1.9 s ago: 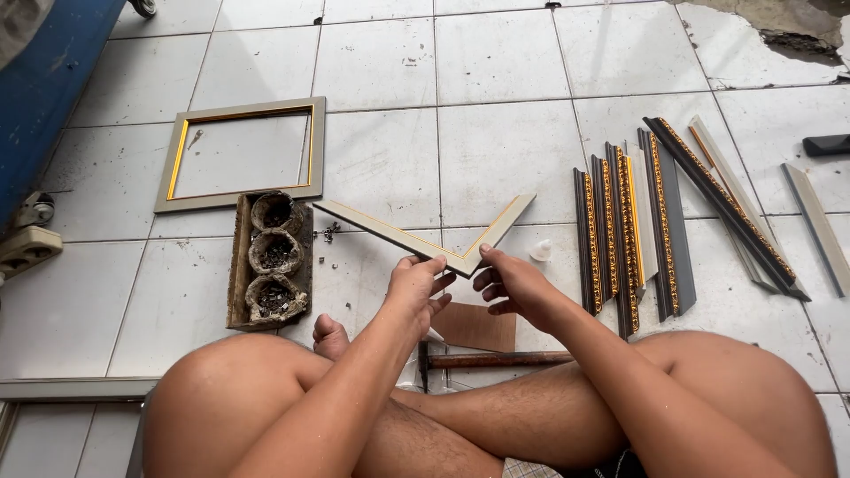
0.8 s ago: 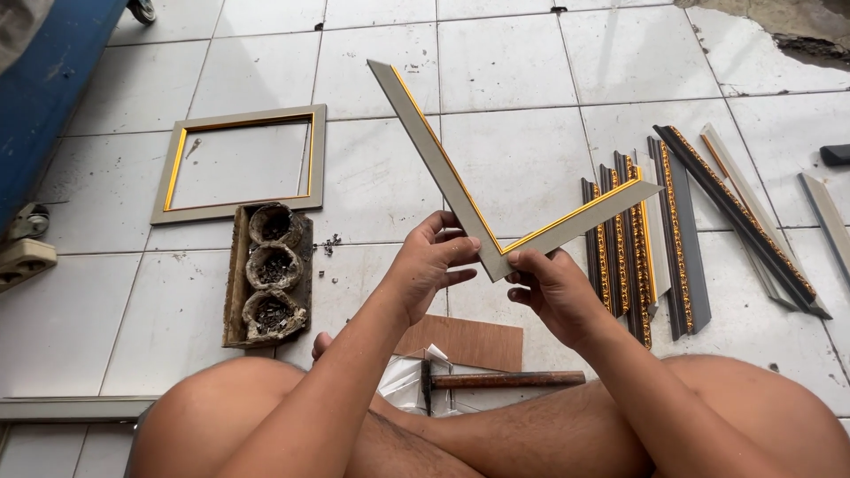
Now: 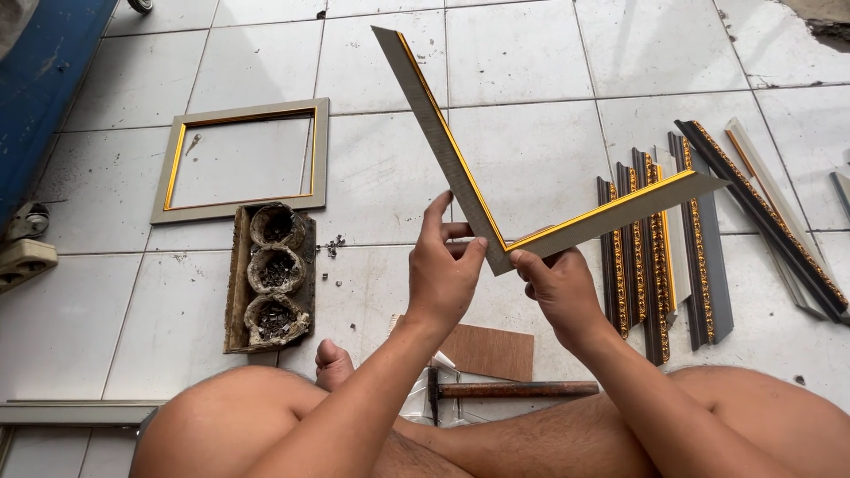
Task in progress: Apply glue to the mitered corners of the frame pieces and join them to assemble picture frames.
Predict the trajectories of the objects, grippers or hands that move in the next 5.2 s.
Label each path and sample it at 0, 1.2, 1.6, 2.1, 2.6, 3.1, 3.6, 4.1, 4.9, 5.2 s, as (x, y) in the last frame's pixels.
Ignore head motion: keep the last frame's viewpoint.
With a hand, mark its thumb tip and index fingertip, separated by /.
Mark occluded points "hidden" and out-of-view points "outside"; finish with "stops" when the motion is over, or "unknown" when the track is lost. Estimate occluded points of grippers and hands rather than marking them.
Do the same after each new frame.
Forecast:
left hand: (478, 244)/(445, 195) (500, 277)/(495, 231) (515, 285)/(500, 242) (503, 284)/(504, 241) (502, 282)/(504, 241) (504, 285)/(507, 244) (502, 280)/(503, 236) (498, 273)/(496, 231) (466, 265)/(489, 244) (469, 265)/(491, 245)
right hand: (512, 255)/(518, 254) (499, 259)/(501, 245) (509, 256)/(522, 247) (504, 256)/(522, 242) (526, 252)/(513, 241) (504, 260)/(511, 247) (516, 260)/(505, 243) (501, 273)/(499, 245) (459, 352)/(488, 357) (459, 354)/(490, 360)

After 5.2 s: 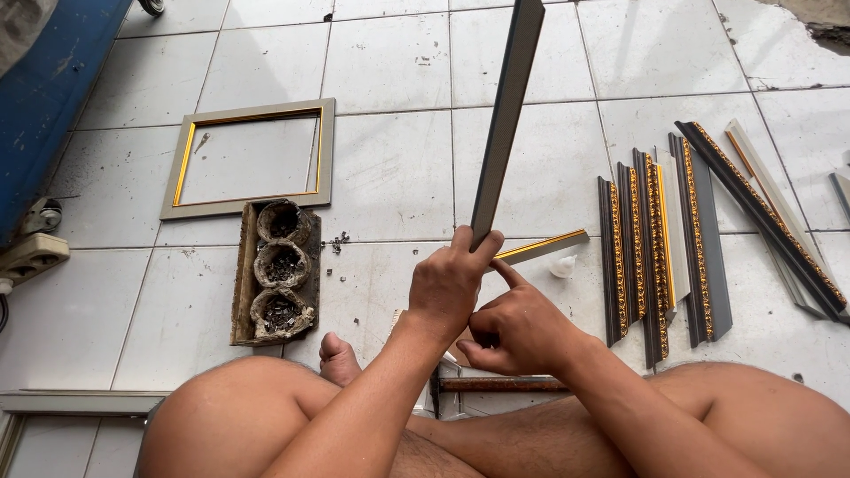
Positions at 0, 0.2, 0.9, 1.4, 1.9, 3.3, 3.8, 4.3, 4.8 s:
L-shaped grey and gold frame half: (483, 212) (481, 213) (492, 217) (491, 216) (484, 214) (454, 211) (451, 211) (444, 212) (445, 223)
left hand: (472, 261)/(494, 241) (473, 263)/(492, 243) (490, 257)/(496, 248) (499, 260)/(495, 248) (490, 270)/(493, 244) (497, 269)/(482, 228) (488, 270)/(480, 237) (472, 275)/(470, 245) (467, 282)/(466, 261)
right hand: (462, 347)/(492, 353) (463, 348)/(491, 353) (466, 348)/(497, 352) (470, 341)/(494, 348) (464, 340)/(492, 347) (494, 256)/(493, 239) (484, 262)/(484, 240) (570, 275)/(552, 244) (500, 326)/(491, 252)

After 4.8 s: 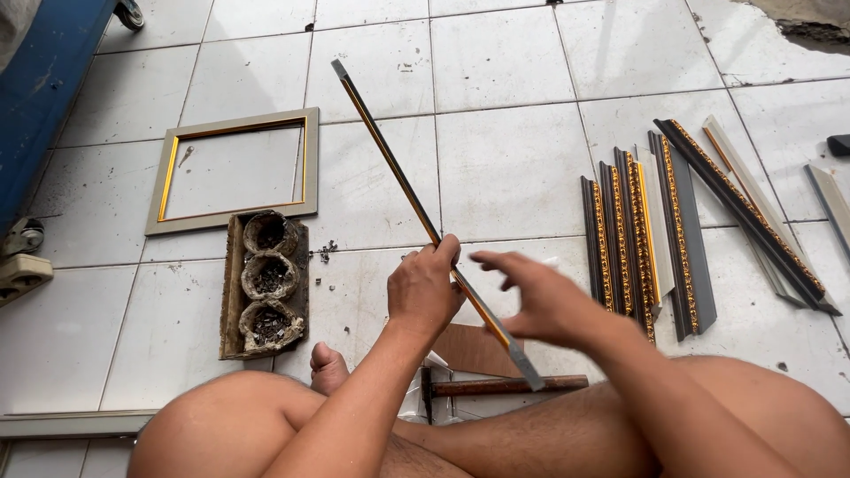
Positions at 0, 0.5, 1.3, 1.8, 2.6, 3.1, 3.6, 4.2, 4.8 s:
L-shaped grey and gold frame half: (429, 228) (435, 230) (432, 219) (432, 217) (459, 220) (469, 223) stops
small white glue bottle: (545, 269) (545, 269) (545, 269) (545, 269) (523, 270) (517, 276) stops
left hand: (454, 286)/(452, 266) (474, 289)/(458, 248) (477, 270)/(460, 239) (455, 283)/(455, 247) (461, 279)/(472, 258) (464, 279)/(479, 261) stops
right hand: (485, 330)/(475, 256) (492, 255)/(476, 241) (482, 263)/(469, 244) (588, 234)/(570, 208) (516, 282)/(508, 272) (503, 291)/(504, 283) (498, 287)/(503, 286) stops

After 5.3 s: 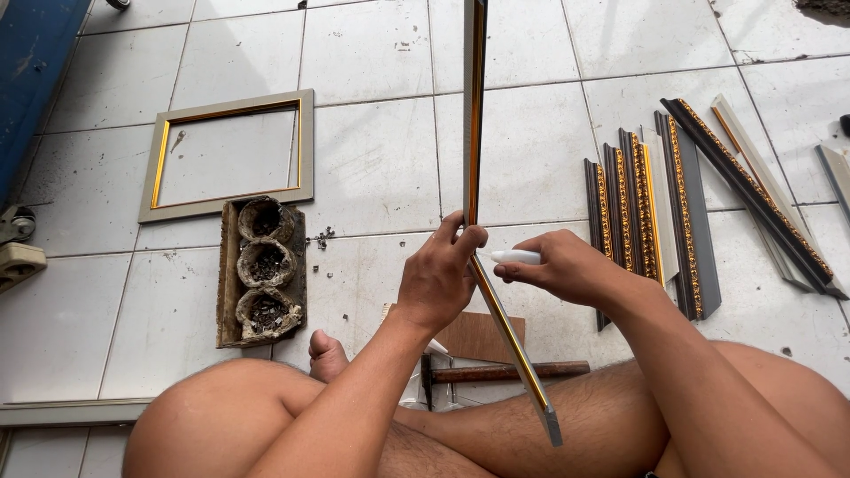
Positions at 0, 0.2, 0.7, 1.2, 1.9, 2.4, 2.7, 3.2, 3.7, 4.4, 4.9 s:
L-shaped grey and gold frame half: (471, 210) (472, 210) (472, 209) (468, 208) (429, 211) stops
small white glue bottle: (517, 258) (517, 258) (517, 258) (522, 254) (525, 246) (526, 245) (525, 245) (525, 245) (529, 243) (530, 242) (534, 237)
left hand: (465, 262)/(480, 246) (465, 262)/(480, 246) (464, 264)/(479, 246) (464, 261)/(479, 243) (481, 256)/(466, 230) (484, 257)/(465, 229) (485, 258)/(466, 229) (483, 257)/(464, 229) (481, 257)/(464, 228) (480, 258)/(463, 227) (476, 256)/(457, 228)
right hand: (499, 270)/(510, 282) (498, 272)/(508, 283) (500, 270)/(511, 283) (506, 269)/(507, 265) (500, 260)/(507, 259) (499, 256)/(509, 256) (499, 255)/(506, 259) (501, 256)/(508, 259) (504, 255)/(511, 254) (505, 254)/(514, 254) (513, 236)/(514, 240)

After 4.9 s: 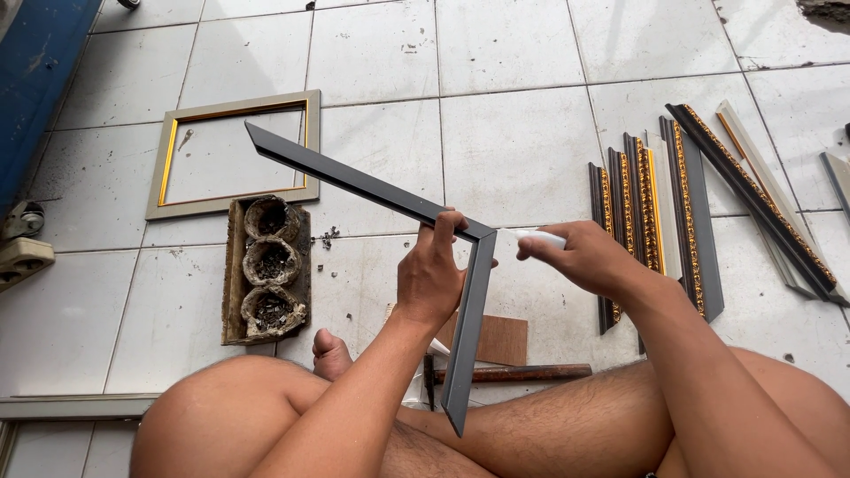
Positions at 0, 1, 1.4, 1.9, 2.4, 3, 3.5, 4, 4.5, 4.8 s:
L-shaped grey and gold frame half: (429, 212) (428, 214) (441, 214) (441, 213) (437, 216) (467, 219) (468, 237) (425, 271) (413, 272) (416, 272)
small white glue bottle: (539, 239) (535, 271) stops
left hand: (481, 257)/(463, 229) (489, 257)/(459, 226) (509, 260)/(479, 234) (509, 259)/(481, 235) (495, 254)/(468, 230) (472, 226)/(441, 213) (494, 257)/(477, 235) (445, 301)/(428, 272) (433, 303)/(413, 274) (437, 300)/(418, 273)
right hand: (518, 238)/(519, 242) (560, 238)/(531, 222) (495, 229)/(509, 191) (494, 225)/(512, 189) (528, 236)/(514, 197) (537, 194)/(547, 235) (543, 212)/(548, 255) (531, 289)/(518, 292) (524, 310)/(515, 314) (521, 309)/(512, 317)

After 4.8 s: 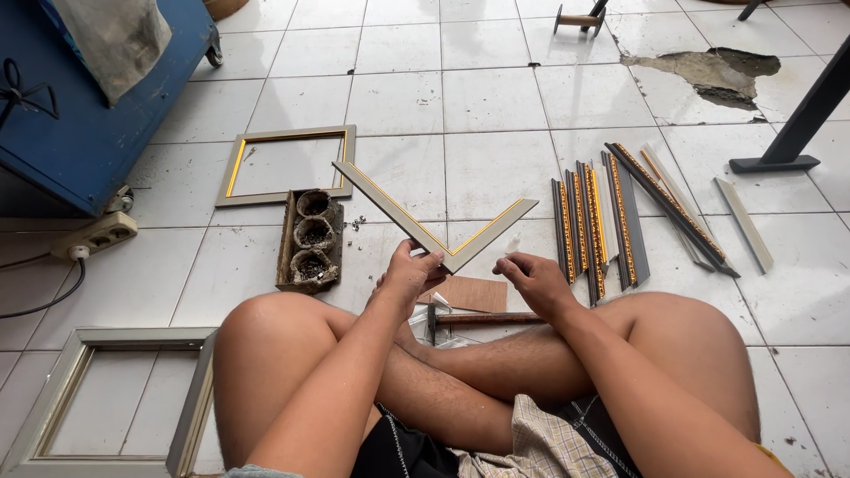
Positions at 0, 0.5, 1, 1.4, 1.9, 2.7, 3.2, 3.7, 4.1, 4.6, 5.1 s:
L-shaped grey and gold frame half: (426, 240) (435, 237) (440, 231) (438, 218) (447, 215) stops
short grey frame strip: (744, 223) (744, 223) (744, 223) (744, 223) (744, 223) (744, 223) (744, 223) (740, 216) (712, 220) (662, 212) (610, 200)
long black strip with gold pattern: (669, 208) (669, 208) (669, 208) (669, 208) (669, 208) (669, 208) (662, 188) stops
left hand: (442, 254)/(428, 242) (454, 243)/(439, 240) (456, 234)/(430, 234) (456, 234)/(426, 223) (455, 236)/(454, 233) (473, 253)/(467, 253) (464, 234)/(464, 252) (451, 237)/(452, 253) (448, 236)/(448, 251) (451, 232)/(452, 248) (455, 229)/(455, 244)
right hand: (501, 254)/(495, 268) (486, 260)/(477, 273) (469, 250)/(465, 257) (463, 244)/(467, 246) (463, 256)/(463, 259) (667, 191)/(666, 186) (705, 235)/(723, 222) (732, 243)/(740, 231) (706, 234)/(707, 238) (660, 230)/(673, 232) (613, 221)/(617, 221)

